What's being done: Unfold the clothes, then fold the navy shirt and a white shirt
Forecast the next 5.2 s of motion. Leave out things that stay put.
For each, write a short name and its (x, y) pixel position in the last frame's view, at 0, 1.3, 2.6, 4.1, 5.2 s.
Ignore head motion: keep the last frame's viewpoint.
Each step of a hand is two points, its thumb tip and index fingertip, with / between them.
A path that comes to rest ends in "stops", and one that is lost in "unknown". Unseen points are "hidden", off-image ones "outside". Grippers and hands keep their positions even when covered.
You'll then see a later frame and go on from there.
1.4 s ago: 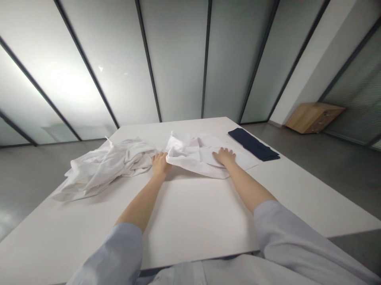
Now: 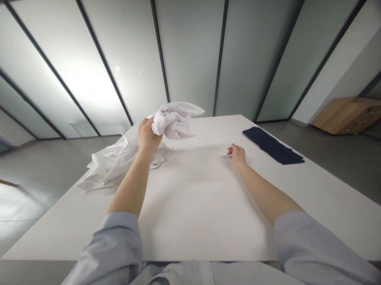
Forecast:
white shirt: (173, 120) (119, 150) stops
navy shirt: (272, 146) (268, 143) (189, 158) stops
left hand: (161, 129)/(157, 123) (187, 164)/(186, 159) (173, 152)/(176, 150) (170, 148)/(178, 149) (191, 163)/(192, 159)
right hand: (232, 145)/(228, 151) (264, 153)/(271, 153) (203, 163)/(202, 161) (209, 159)/(209, 149) (200, 156)/(197, 158)

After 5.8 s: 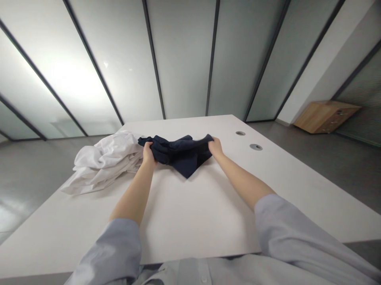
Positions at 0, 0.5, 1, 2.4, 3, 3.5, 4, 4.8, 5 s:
navy shirt: (180, 154) (191, 156) (176, 153) (104, 141) (106, 155) stops
left hand: (152, 142)/(156, 144) (182, 157)/(180, 149) unknown
right hand: (205, 140)/(201, 141) (189, 158)/(184, 155) (204, 155)/(204, 154) (212, 149)/(211, 152) (210, 152)/(210, 155) (213, 152)/(211, 153) (201, 163)/(204, 153) unknown

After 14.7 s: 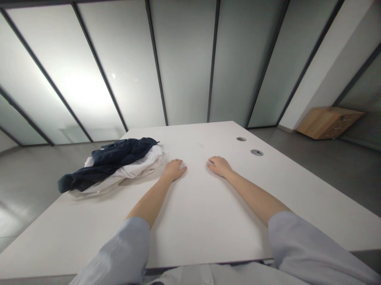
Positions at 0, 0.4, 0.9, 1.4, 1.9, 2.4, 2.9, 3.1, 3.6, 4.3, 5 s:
navy shirt: (113, 158) (113, 158) (108, 160) (136, 144) (191, 153) (192, 156) (193, 155) (196, 157) (204, 155) (196, 157) (197, 161)
left hand: (185, 167)/(183, 163) (180, 158)/(178, 153) (142, 157)/(138, 148) (166, 130)/(171, 125) (202, 168)/(201, 160) (185, 162)/(181, 155) (196, 163)/(195, 154) (192, 164)/(194, 158) unknown
right hand: (208, 164)/(207, 162) (209, 163)/(209, 163) (210, 164)/(209, 165) (214, 157)/(211, 156) (215, 157)/(214, 153) (202, 167)/(207, 171) (201, 167)/(197, 166) (207, 164)/(208, 159) (211, 161)/(216, 160) (208, 162)/(210, 157) (211, 159)/(213, 157)

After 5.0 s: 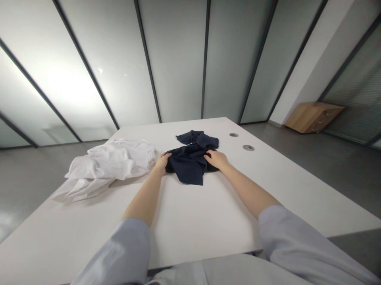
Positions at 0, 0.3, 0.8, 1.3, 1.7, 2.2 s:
left hand: (173, 154)/(173, 153) (172, 157)/(172, 155) (184, 164)/(184, 155) (187, 167)/(176, 158) (178, 160)/(169, 157) (186, 165)/(178, 156)

